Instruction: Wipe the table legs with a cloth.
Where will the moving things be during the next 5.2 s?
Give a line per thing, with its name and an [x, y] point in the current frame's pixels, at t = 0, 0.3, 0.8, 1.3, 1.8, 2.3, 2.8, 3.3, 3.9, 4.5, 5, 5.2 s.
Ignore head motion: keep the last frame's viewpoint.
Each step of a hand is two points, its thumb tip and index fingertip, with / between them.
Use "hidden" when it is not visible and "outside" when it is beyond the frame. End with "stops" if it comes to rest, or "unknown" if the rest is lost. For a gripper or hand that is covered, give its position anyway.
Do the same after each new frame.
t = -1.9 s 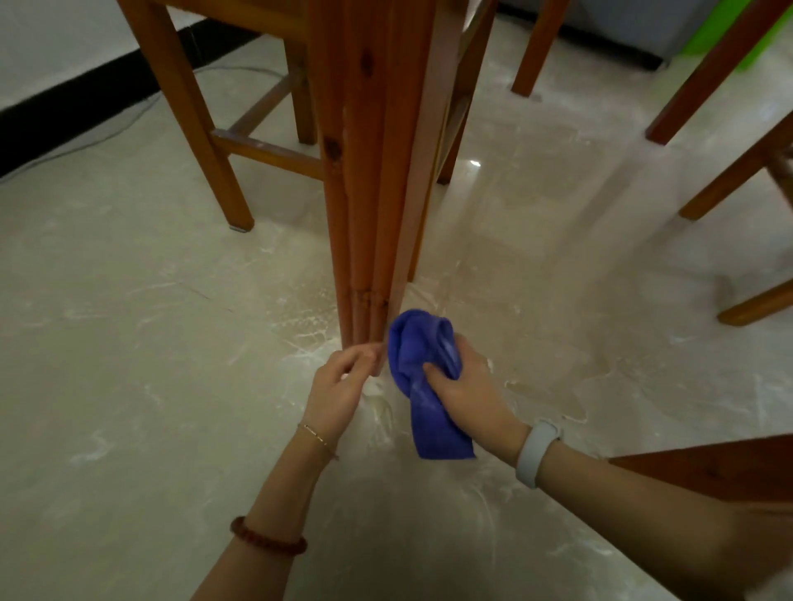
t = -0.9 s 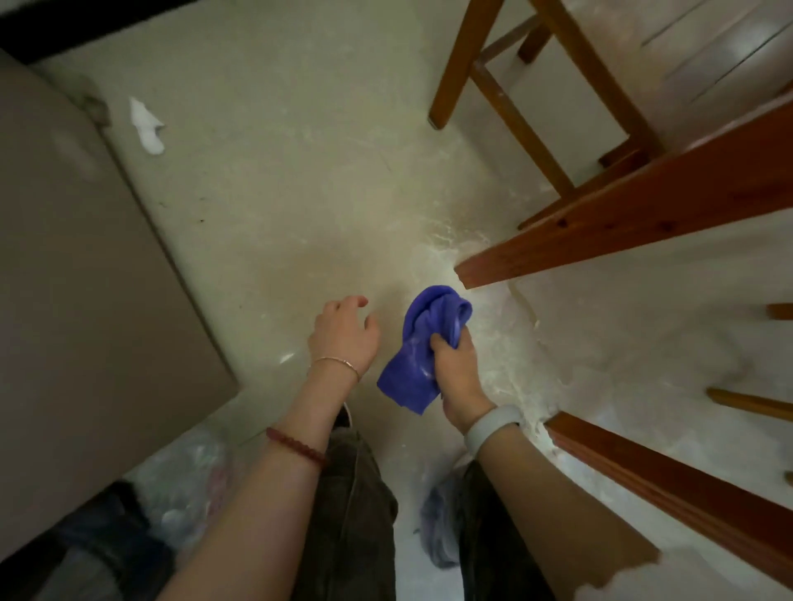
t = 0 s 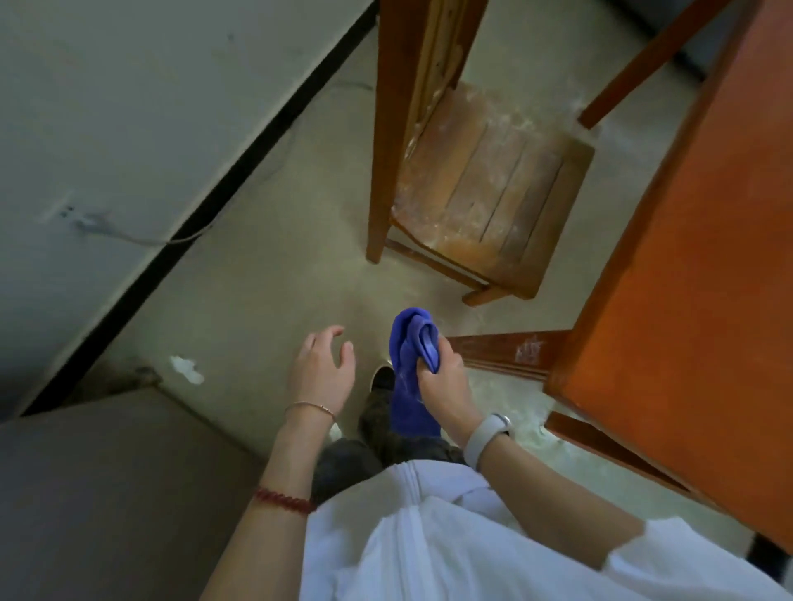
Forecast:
blue cleaning cloth: [411, 364] [428, 320] [449, 340] [481, 358] [530, 349] [466, 348] [535, 348] [481, 349] [448, 345] [449, 345] [458, 349] [435, 360]
left hand: [346, 340]/[339, 324] [396, 255]/[395, 241] [502, 254]/[512, 247] [524, 298]/[539, 301] [574, 317]/[568, 333] [543, 335]/[573, 340] [557, 322]/[567, 339] [530, 325]/[551, 339] [495, 325]/[500, 336] [491, 325]/[495, 340] [484, 323]/[493, 337] [471, 324]/[484, 332]
right hand: [420, 356]/[420, 328] [441, 315]/[456, 288] [460, 343]/[493, 346] [458, 359]/[499, 360] [521, 362]/[543, 354] [446, 356]/[470, 337] [515, 329]/[547, 344] [465, 349]/[480, 339] [431, 346]/[446, 338] [441, 347]/[451, 340] [452, 352]/[462, 340] [419, 352]/[435, 341]

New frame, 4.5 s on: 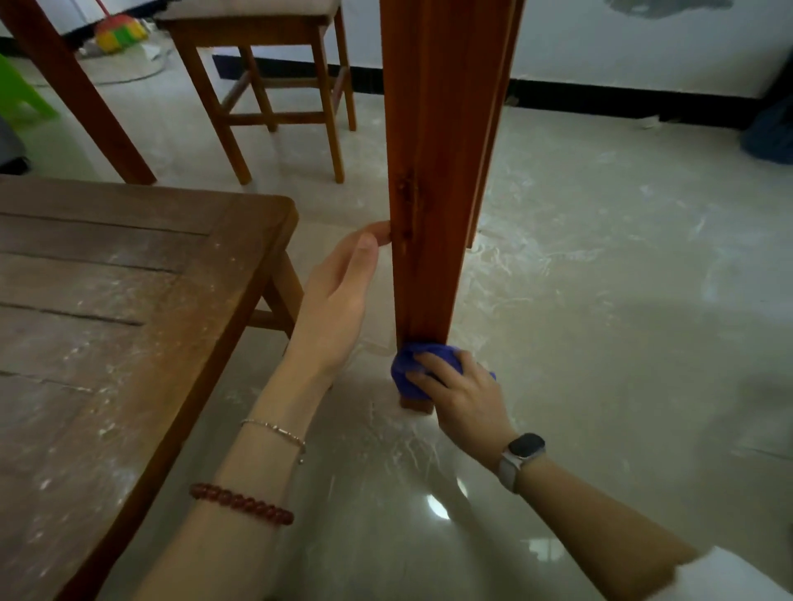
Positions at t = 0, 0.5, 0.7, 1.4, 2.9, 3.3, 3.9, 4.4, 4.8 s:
blue cleaning cloth: [424, 368] [433, 336] [446, 398] [472, 390] [390, 350] [389, 432] hidden hidden hidden
left hand: [372, 228]/[406, 218] [371, 257]/[395, 240] [377, 308]/[384, 286] [422, 297]/[403, 250] [398, 337]/[404, 324] [371, 395]/[379, 389] unknown
right hand: [431, 384]/[411, 366] [444, 348]/[410, 334] [442, 434]/[414, 407] [477, 379]/[460, 341] [444, 270]/[472, 214] [469, 383]/[467, 347] unknown

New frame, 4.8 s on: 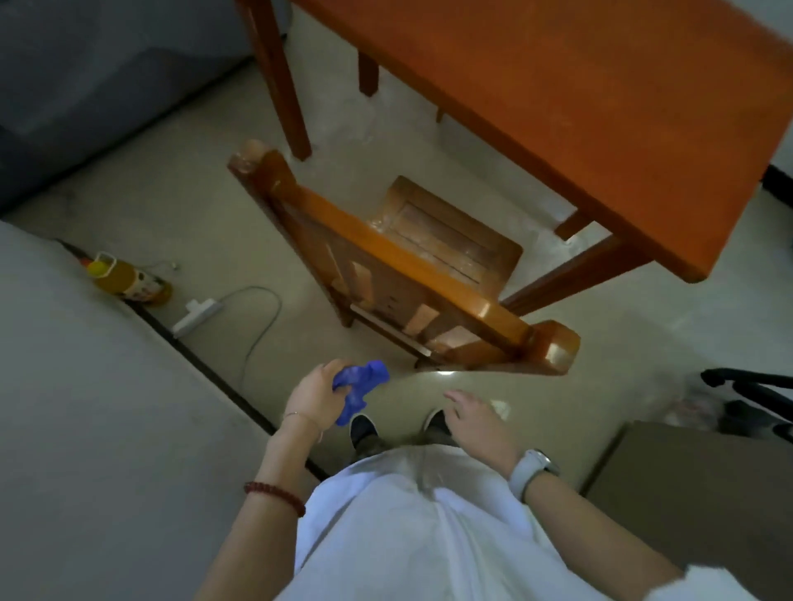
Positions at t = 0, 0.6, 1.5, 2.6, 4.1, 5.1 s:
blue cleaning cloth: [357, 385] [183, 285] outside [226, 53] [237, 19] [250, 72]
left hand: [340, 388]/[357, 371] [163, 292]/[172, 273] outside [214, 29]/[219, 37] outside [260, 29]/[260, 34]
right hand: [446, 401]/[440, 385] [232, 293]/[233, 290] outside [226, 49]/[238, 52] [240, 28]/[234, 10] [252, 78]/[250, 63]

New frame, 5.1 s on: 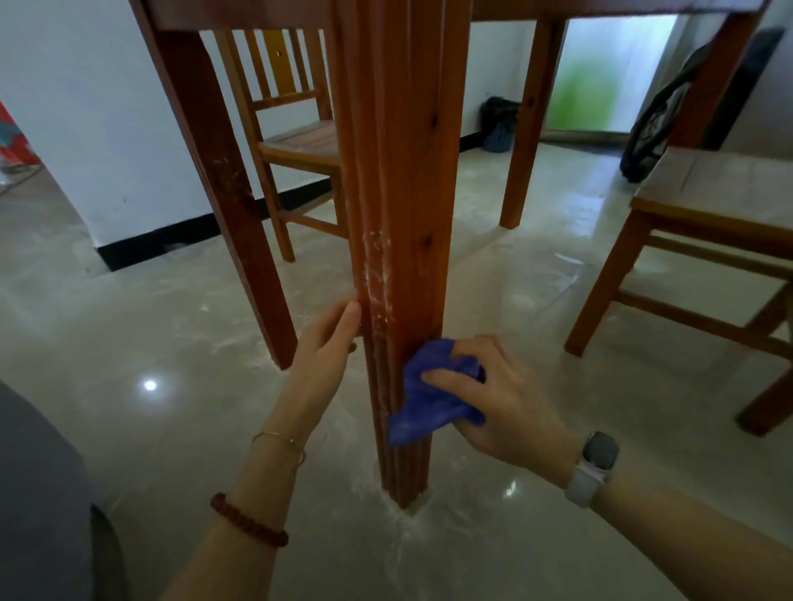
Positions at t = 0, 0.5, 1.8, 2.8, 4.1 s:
blue cleaning cloth: [430, 389] [377, 138] [391, 385] [402, 381] [502, 255]
left hand: [356, 296]/[380, 294] [272, 234]/[369, 259] [252, 363]/[267, 362] [297, 477]/[298, 460] [414, 280]/[366, 241]
right hand: [439, 395]/[427, 365] [360, 215]/[325, 163] [383, 447]/[378, 439] [391, 419]/[386, 416] [493, 249]/[506, 220]

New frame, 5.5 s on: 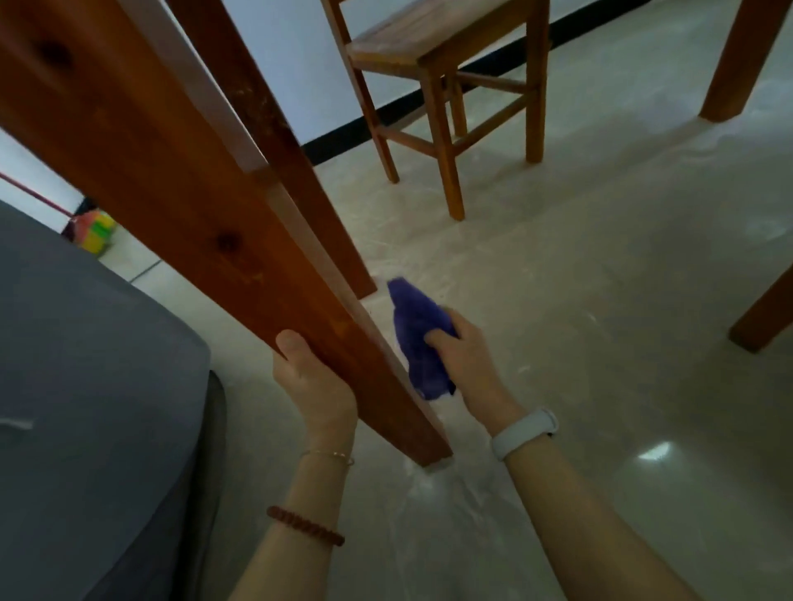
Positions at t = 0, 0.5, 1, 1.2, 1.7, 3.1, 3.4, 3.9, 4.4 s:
blue cleaning cloth: [419, 337] [439, 414] [401, 364] [436, 424] [412, 458] hidden hidden hidden hidden
right hand: [425, 331]/[413, 315] [439, 409]/[427, 410] [397, 374]/[402, 337] [432, 428]/[444, 399] [414, 481]/[398, 456] unknown

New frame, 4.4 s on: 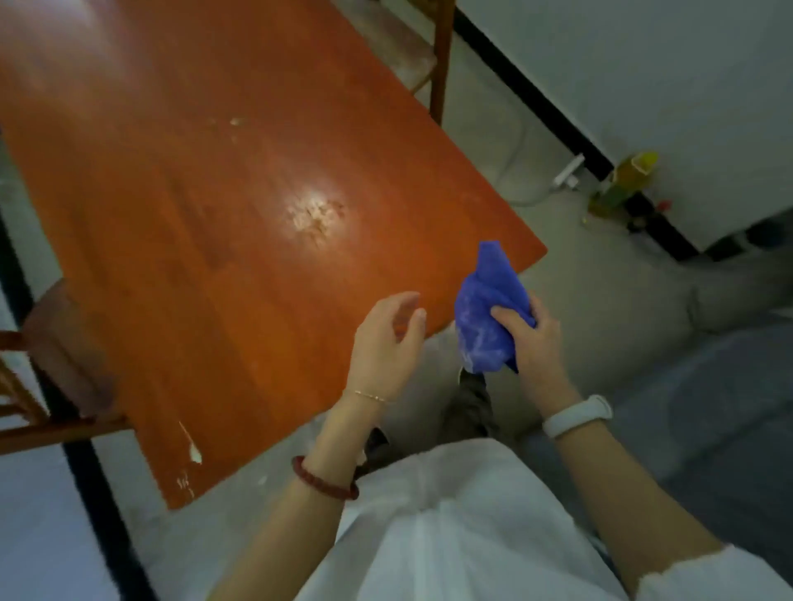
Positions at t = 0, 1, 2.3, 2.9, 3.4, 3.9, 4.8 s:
blue cleaning cloth: [488, 310] [428, 342] [433, 321] [443, 299] [446, 303] [448, 305] [438, 354]
left hand: [418, 308]/[417, 291] [424, 345]/[417, 329] [433, 322]/[430, 313] [448, 304]/[441, 285] [451, 305]/[446, 296] [453, 308]/[448, 300] [438, 349]/[433, 344]
right hand: [486, 307]/[495, 291] [430, 341]/[439, 334] [460, 327]/[463, 314] [465, 315]/[469, 300] [465, 318]/[467, 302] [465, 317]/[474, 301] [457, 359]/[460, 351]

